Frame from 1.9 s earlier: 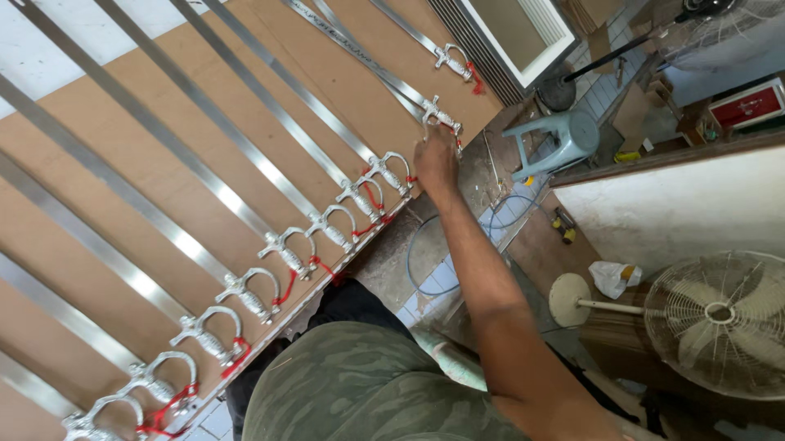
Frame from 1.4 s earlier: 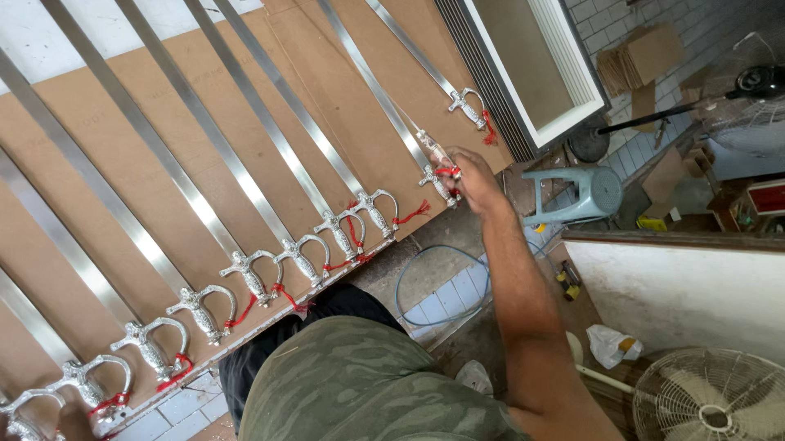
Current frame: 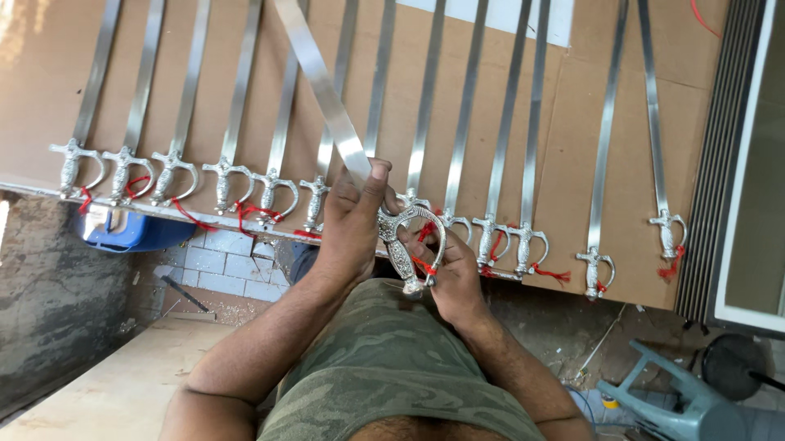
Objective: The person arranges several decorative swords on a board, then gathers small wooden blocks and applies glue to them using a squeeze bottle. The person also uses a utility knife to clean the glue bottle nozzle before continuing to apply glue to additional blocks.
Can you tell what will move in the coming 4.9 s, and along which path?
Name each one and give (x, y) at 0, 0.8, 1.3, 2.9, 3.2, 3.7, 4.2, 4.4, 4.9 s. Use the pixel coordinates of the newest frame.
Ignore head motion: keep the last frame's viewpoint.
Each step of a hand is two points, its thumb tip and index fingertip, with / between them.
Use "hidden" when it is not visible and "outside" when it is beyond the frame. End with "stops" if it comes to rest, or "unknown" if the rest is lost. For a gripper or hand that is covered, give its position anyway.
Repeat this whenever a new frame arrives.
silver sword with red tassel: (337, 123) (26, 70) (49, 56) hidden hidden hidden hidden hidden hidden
silver sword with red tassel: (605, 135) hidden hidden (620, 171) (645, 155) (655, 170) (686, 173) (678, 169) (612, 164)
left hand: (385, 164)/(388, 164) (3, 114)/outside (24, 98)/(2, 71) (318, 158)/(310, 148) (477, 193)/(474, 187) (623, 224)/(619, 232) (660, 214)/(645, 222) (657, 222)/(645, 229) (591, 241)/(566, 227)
right hand: (419, 248)/(412, 238) (251, 228)/(263, 221) (219, 228)/(236, 222) (585, 274)/(598, 262) (599, 260)/(613, 249) (704, 273)/(697, 253) (658, 288)/(650, 289) (642, 285)/(642, 292) (598, 253)/(586, 245)

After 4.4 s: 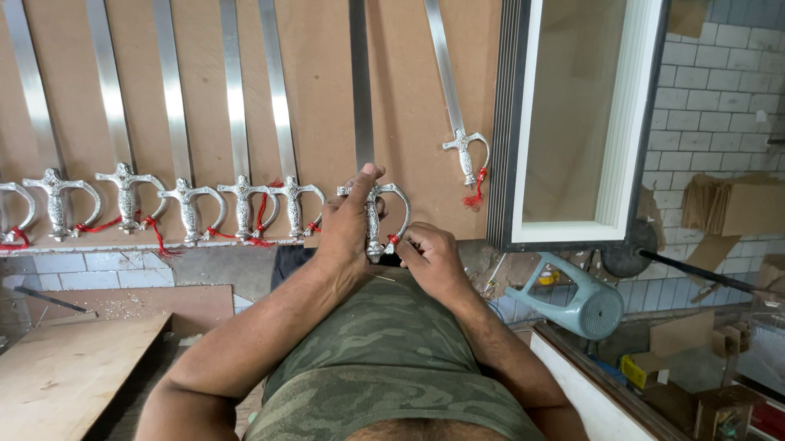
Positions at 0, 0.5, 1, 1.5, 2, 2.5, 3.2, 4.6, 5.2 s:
silver sword with red tassel: (362, 98) (344, 93) (338, 98) (339, 98) (343, 96) (350, 91) stops
silver sword with red tassel: (444, 74) (444, 74) (444, 74) (444, 74) (444, 74) (428, 80) (407, 95) (395, 92) (404, 73)
left hand: (371, 171)/(384, 177) (351, 194)/(327, 180) (304, 231)/(302, 218) (300, 230)/(298, 217) (302, 224)/(301, 210) (364, 205)/(361, 192) (397, 179)/(410, 177) (408, 222)/(393, 212) (433, 267)/(431, 262)
right hand: (396, 243)/(401, 249) (382, 202)/(378, 191) (368, 199)/(369, 180) (364, 209)/(365, 189) (364, 205)/(366, 184) (429, 193)/(442, 170) (422, 225)/(417, 214) (421, 198)/(420, 190) (435, 218)/(445, 209)

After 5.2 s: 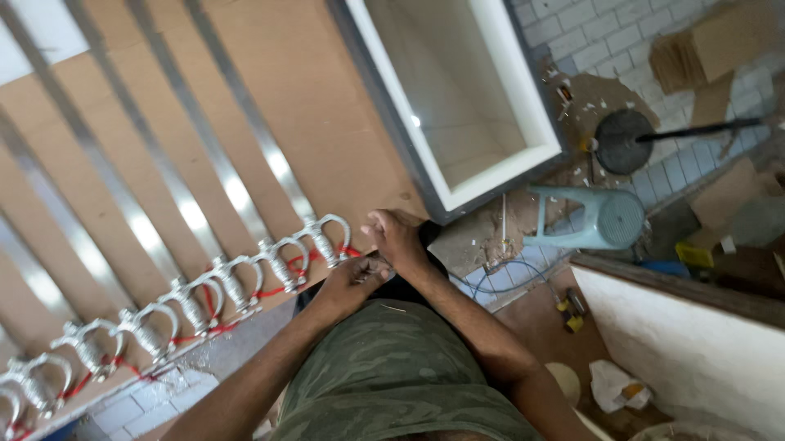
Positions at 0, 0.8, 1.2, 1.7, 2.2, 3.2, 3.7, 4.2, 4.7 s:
left hand: (383, 275)/(384, 270) (557, 164)/(568, 144) (601, 97)/(589, 85) outside outside outside outside outside outside
right hand: (365, 228)/(371, 215) (664, 206)/(665, 199) (692, 160)/(688, 158) outside outside outside outside outside outside

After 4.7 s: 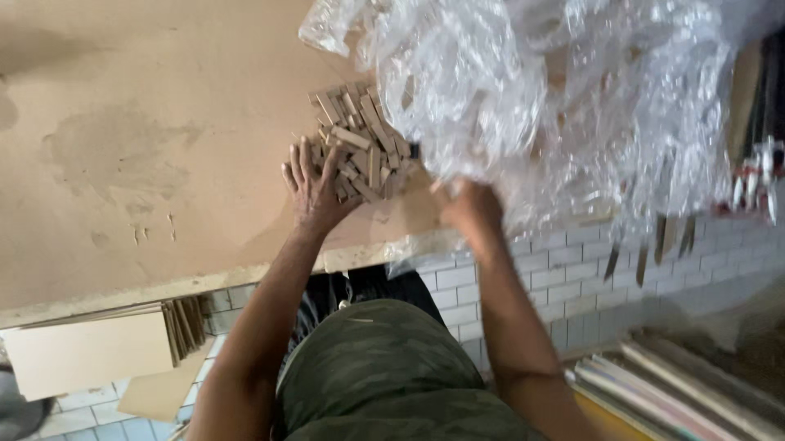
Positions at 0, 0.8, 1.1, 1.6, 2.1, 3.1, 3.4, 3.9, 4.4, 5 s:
pile of small wooden blocks: (358, 141) (303, 147) (303, 156) (283, 162) (280, 164) (275, 163) (277, 165) (283, 161) (271, 145) (279, 151)
crumpled clear plastic wrapping: (540, 110) (541, 85) (541, 85) (541, 85) (541, 85) (522, 107) (522, 98) stops
left hand: (363, 202)/(339, 145) (338, 200)/(280, 168) (338, 224)/(279, 176) (311, 217)/(249, 171) (286, 225)/(241, 161) (263, 243)/(229, 172) (265, 242)/(232, 171) (287, 235)/(249, 171) (269, 185)/(238, 151) (286, 243)/(255, 186)
right hand: (441, 192)/(452, 192) (294, 211)/(292, 150) (335, 130)/(362, 86) (312, 170)/(316, 120) (286, 225)/(307, 152) (402, 161)/(427, 133) (365, 173)/(365, 155) (343, 164)/(339, 137) (263, 233)/(266, 162) (285, 234)/(282, 184)

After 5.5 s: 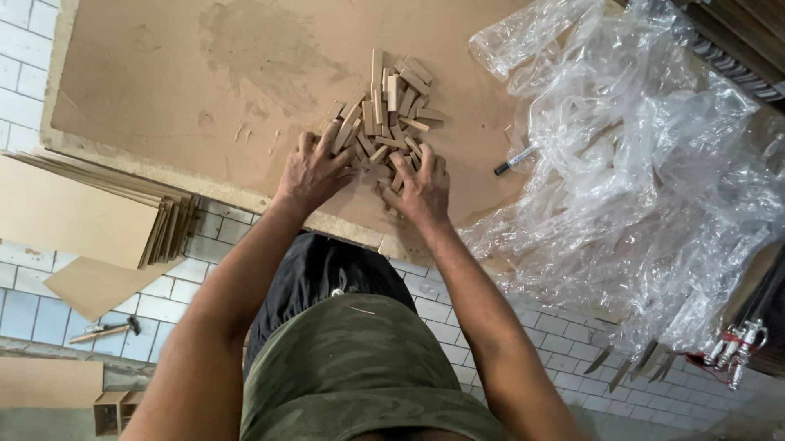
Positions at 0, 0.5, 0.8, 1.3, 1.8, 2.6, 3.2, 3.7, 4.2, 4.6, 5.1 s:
handful of small wooden blocks: (337, 132) (333, 128) (319, 121) (305, 144) (278, 179) outside outside hidden hidden hidden hidden
handful of small wooden blocks: (408, 159) (416, 166) (428, 163) (466, 163) (480, 183) outside hidden hidden hidden hidden hidden
left hand: (351, 177)/(357, 148) (337, 160)/(359, 138) (323, 152)/(330, 133) (307, 157)/(300, 130) (292, 188)/(276, 177) outside outside unknown
right hand: (381, 186)/(397, 153) (391, 186)/(410, 162) (410, 178)/(427, 163) (453, 171)/(458, 167) (499, 163)/(488, 162) outside outside unknown

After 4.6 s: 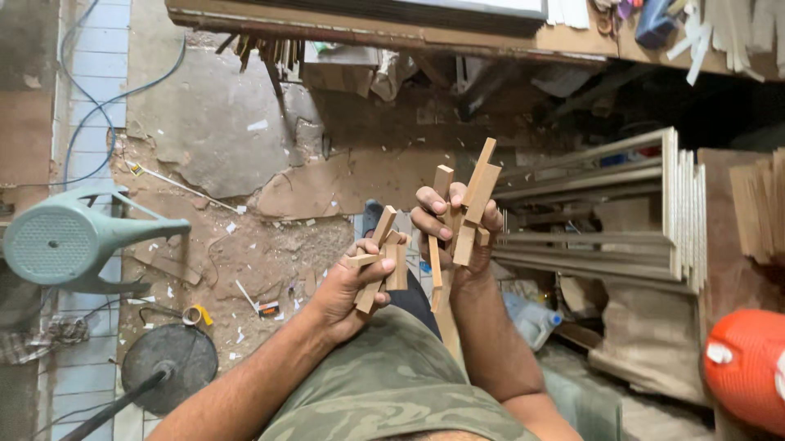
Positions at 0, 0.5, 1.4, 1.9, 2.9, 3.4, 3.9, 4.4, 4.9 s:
handful of small wooden blocks: (379, 257) outside outside outside hidden hidden hidden hidden hidden
handful of small wooden blocks: (461, 218) outside outside outside hidden hidden hidden hidden hidden
left hand: (387, 263)/(373, 252) outside outside outside outside outside outside outside outside
right hand: (495, 209)/(459, 208) outside outside outside outside outside outside outside outside

